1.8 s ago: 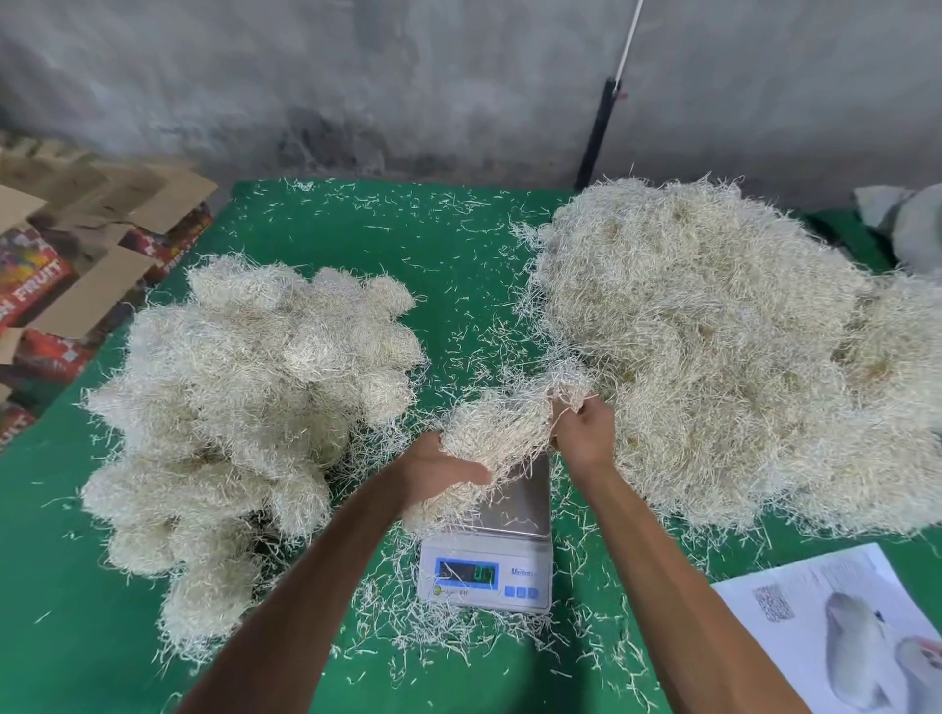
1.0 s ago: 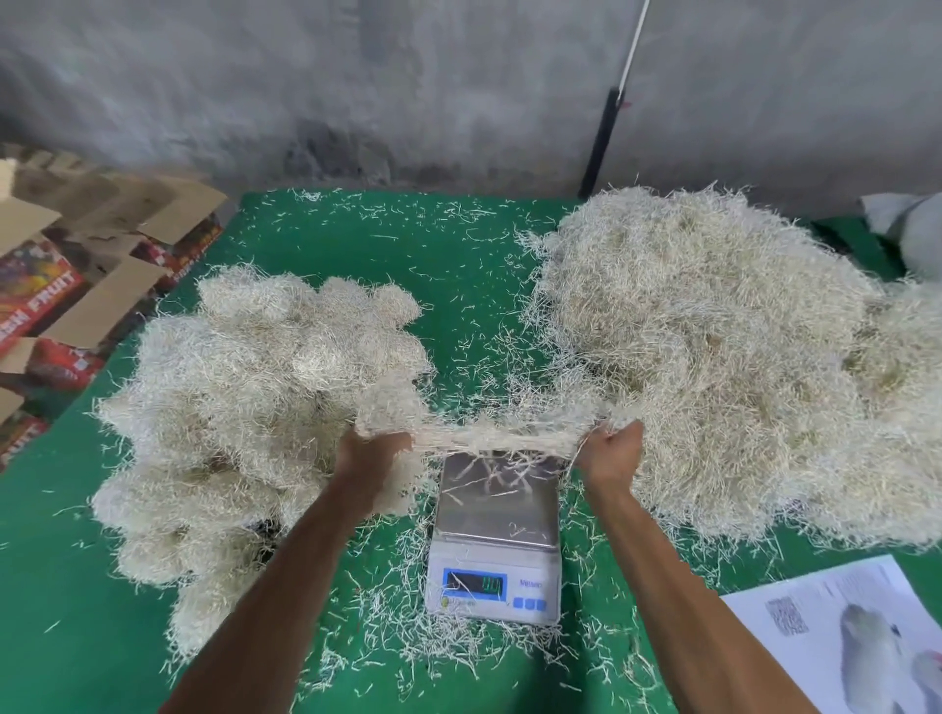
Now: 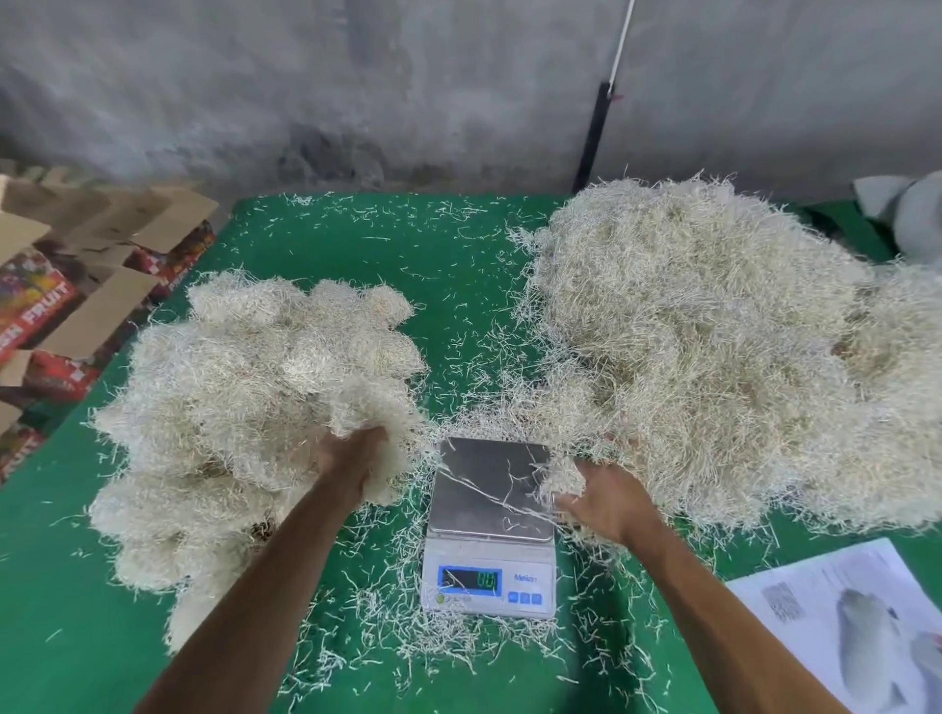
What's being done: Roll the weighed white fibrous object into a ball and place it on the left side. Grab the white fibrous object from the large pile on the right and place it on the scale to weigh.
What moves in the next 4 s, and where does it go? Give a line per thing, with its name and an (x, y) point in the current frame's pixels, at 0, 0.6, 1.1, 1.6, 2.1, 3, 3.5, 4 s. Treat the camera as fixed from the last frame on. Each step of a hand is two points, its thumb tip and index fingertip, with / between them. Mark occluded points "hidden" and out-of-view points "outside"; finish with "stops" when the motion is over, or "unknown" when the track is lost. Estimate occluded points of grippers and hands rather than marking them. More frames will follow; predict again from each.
white fibrous bundle: (374, 430) (431, 468) (485, 480) (486, 473) (483, 477) (463, 447) (461, 447) (458, 438)
left hand: (384, 435)/(373, 439) (449, 476)/(420, 478) (489, 471)/(455, 500) (442, 488)/(456, 499) (408, 530)/(416, 522) (473, 447)/(418, 452) (472, 442)/(404, 432) (462, 431)/(398, 425)
right hand: (553, 491)/(579, 459) (621, 461)/(650, 411) (591, 461)/(611, 438) (505, 519)/(522, 469) (574, 480)/(561, 474) (473, 473)/(467, 486) (507, 425)/(511, 454) (503, 406)/(499, 430)

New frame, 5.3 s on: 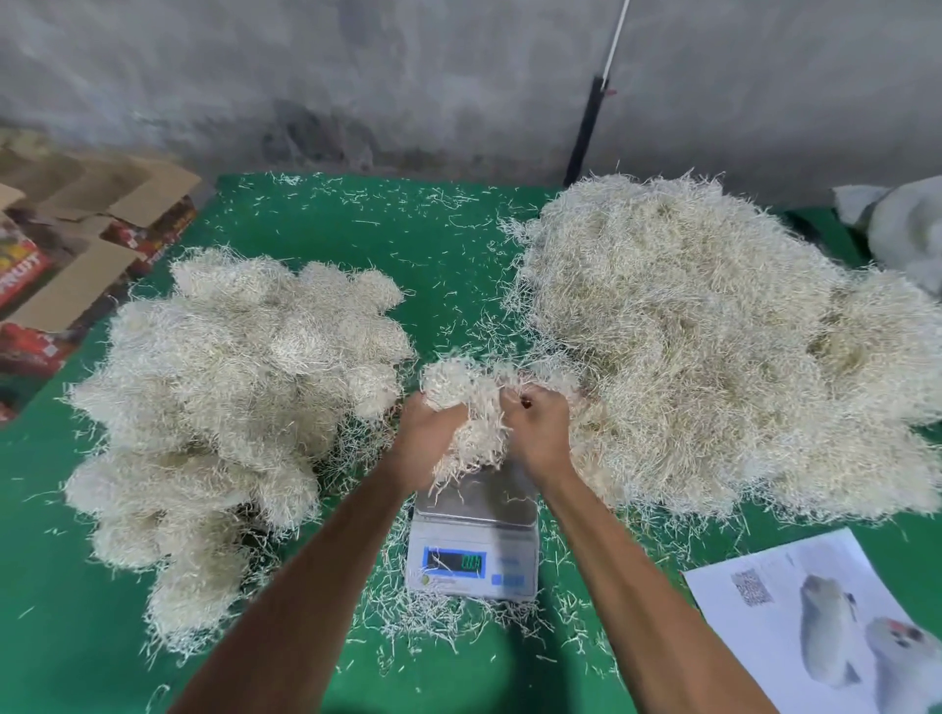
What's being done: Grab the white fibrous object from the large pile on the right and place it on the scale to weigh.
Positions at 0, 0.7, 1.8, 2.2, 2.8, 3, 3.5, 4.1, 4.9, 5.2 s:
white fibrous bundle: (465, 412) (471, 446) (480, 404) (391, 415) (396, 435) (439, 441) (485, 450) (472, 455) (472, 442) (454, 404)
left hand: (450, 411)/(403, 396) (506, 458)/(443, 414) (467, 419)/(451, 391) (408, 413)/(348, 408) (413, 430)/(388, 438) (459, 424)/(417, 429) (470, 495)/(482, 433) (449, 500)/(427, 453) (451, 438)/(445, 461) (459, 400)/(405, 414)
right hand: (523, 393)/(524, 415) (515, 363)/(526, 397) (532, 384)/(525, 390) (576, 386)/(573, 388) (659, 406)/(645, 407) (642, 442)/(653, 442) (628, 468)/(643, 443) (554, 467)/(560, 458) (498, 451)/(489, 462) (497, 408)/(483, 429)

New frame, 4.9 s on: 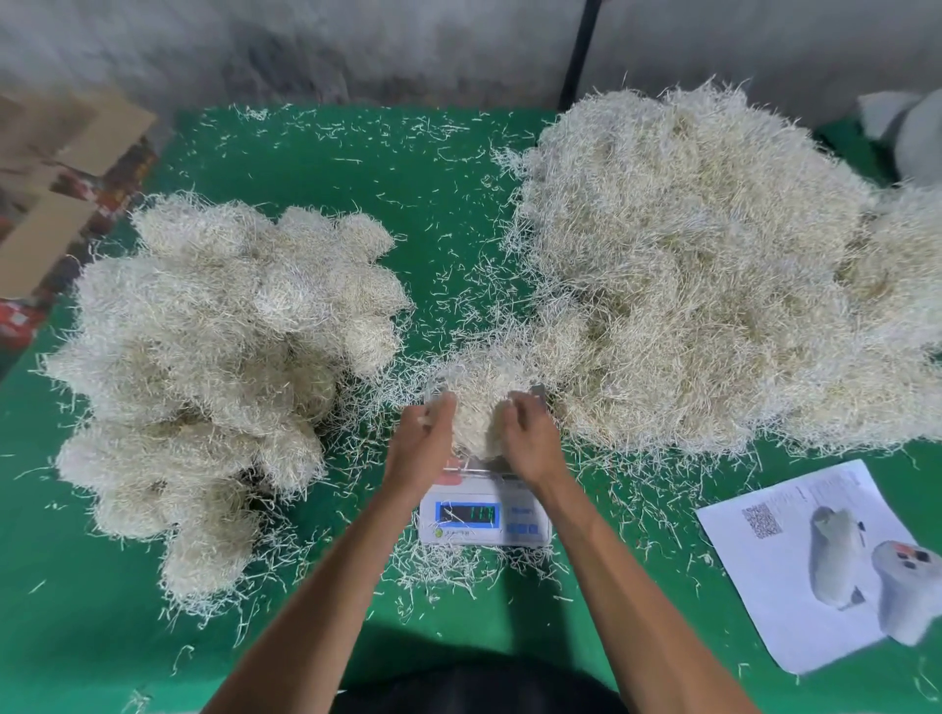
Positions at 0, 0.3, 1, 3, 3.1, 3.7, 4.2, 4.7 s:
white fibrous bundle: (480, 395) (458, 356) (478, 341) (407, 356) (373, 351) (441, 375) (487, 371) (488, 416)
left hand: (458, 393)/(453, 416) (464, 351)/(406, 368) (445, 344)/(451, 353) unknown
right hand: (508, 402)/(498, 414) (506, 358)/(491, 381) (539, 313)/(538, 316) (548, 294)/(544, 304) (598, 293)/(593, 299) (596, 289)/(607, 277) (479, 355)/(500, 370) (529, 386)/(551, 379)

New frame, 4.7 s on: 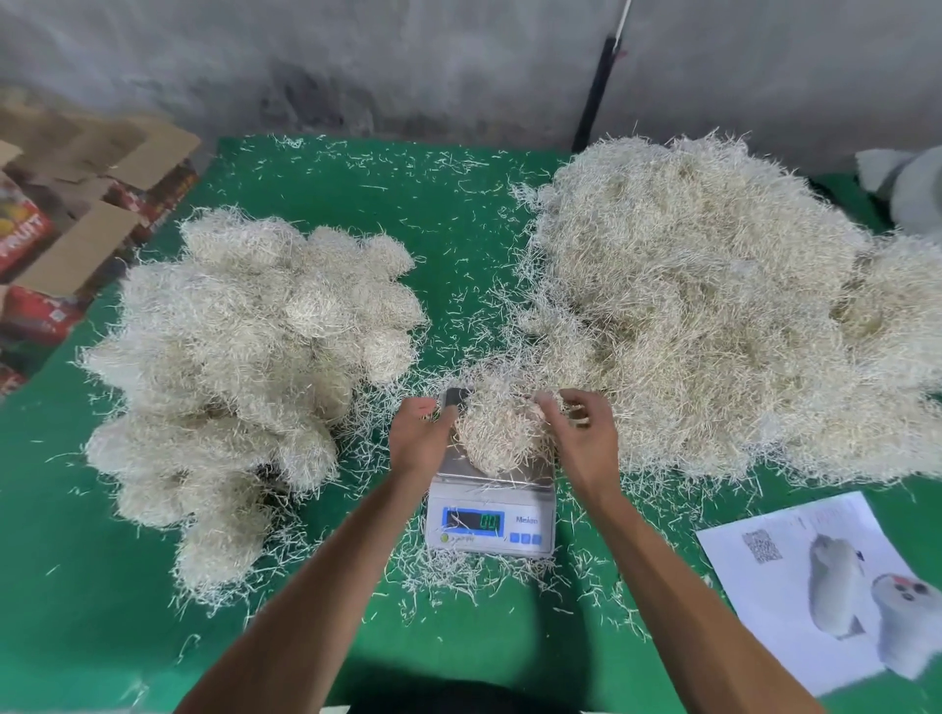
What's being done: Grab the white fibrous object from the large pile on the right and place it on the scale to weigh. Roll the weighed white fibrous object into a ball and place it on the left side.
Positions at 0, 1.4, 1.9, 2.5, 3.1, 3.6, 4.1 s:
white fibrous bundle: (499, 423) (402, 370) (328, 338) (238, 240) (147, 267) stops
left hand: (455, 406)/(435, 400) (418, 380)/(432, 376) (327, 344)/(328, 337) (167, 321)/(221, 314) (352, 307)/(359, 308) (568, 340)/(567, 336) (550, 339)/(539, 345)
right hand: (539, 394)/(560, 391) (373, 369)/(387, 346) (304, 339)/(311, 304) (204, 258)/(215, 181) (340, 263)/(370, 232) (587, 350)/(613, 323) (570, 377)/(562, 350)

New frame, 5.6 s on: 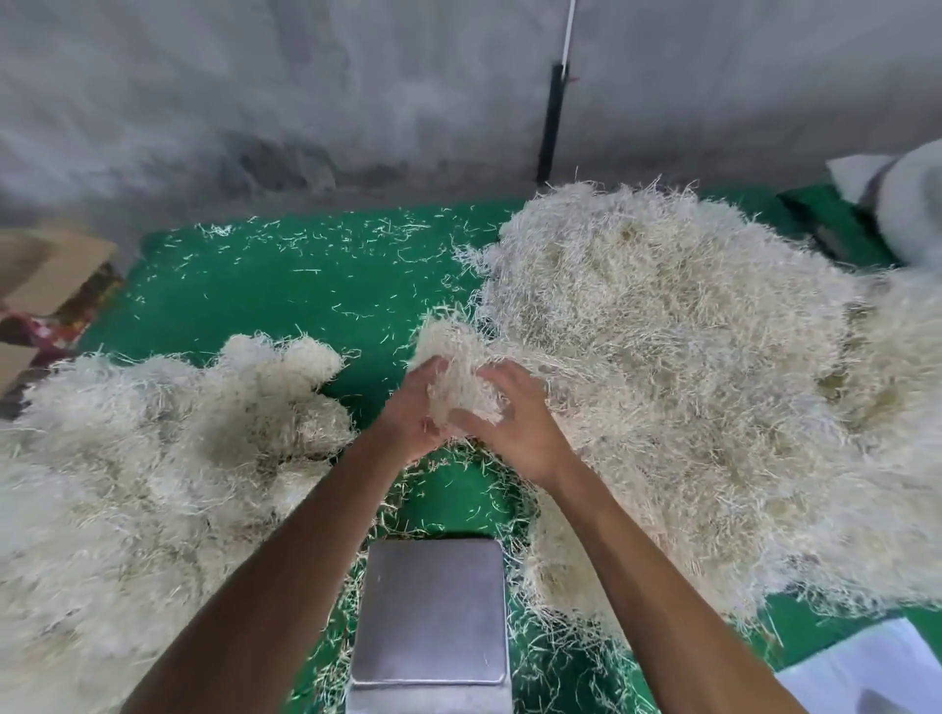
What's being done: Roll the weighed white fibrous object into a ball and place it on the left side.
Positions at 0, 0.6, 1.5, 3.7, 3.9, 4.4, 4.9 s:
white fibrous bundle: (464, 375) (458, 401) (410, 355) (284, 458) (289, 430) (455, 415) (288, 622)
left hand: (442, 355)/(448, 365) (437, 441)/(423, 382) (416, 384)/(405, 355) (212, 492)/(257, 482) (203, 512)/(259, 503) (247, 525)/(237, 573) (307, 457)/(337, 468)
right hand: (453, 410)/(477, 366) (535, 440)/(532, 381) (553, 406)/(556, 396) (283, 430)/(288, 394) (332, 405)/(352, 376) (506, 384)/(533, 377) (258, 579)/(267, 574)

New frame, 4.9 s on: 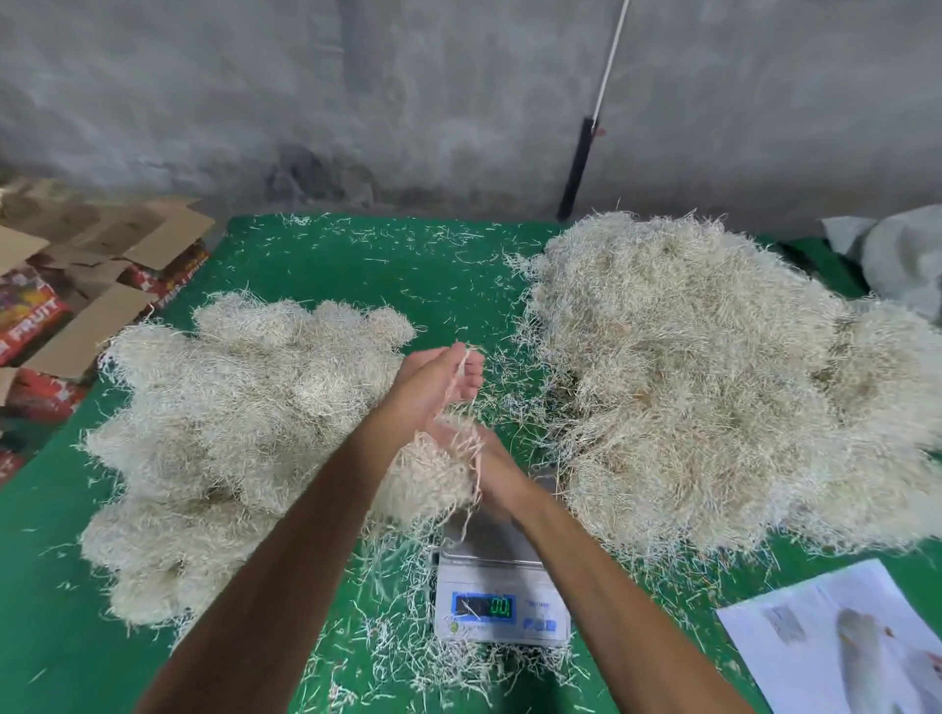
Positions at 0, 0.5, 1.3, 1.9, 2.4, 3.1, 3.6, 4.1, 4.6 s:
white fibrous bundle: (430, 474) (474, 443) (504, 498) (515, 498) (515, 498) (485, 406) (431, 398) (304, 392) (205, 367)
left hand: (463, 351)/(477, 365) (461, 430)/(465, 428) (458, 489)/(454, 501) (418, 480)/(427, 480) (415, 477)/(421, 485) (457, 432)/(445, 414) (428, 427)/(434, 411) (282, 383)/(320, 379) (168, 336)/(222, 337)
right hand: (428, 427)/(420, 435) (491, 455)/(483, 415) (546, 500)/(543, 467) (593, 501)/(598, 485) (615, 486)/(599, 505) (464, 405)/(499, 384) (411, 371)/(420, 360) (294, 408)/(284, 372) (202, 388)/(173, 351)

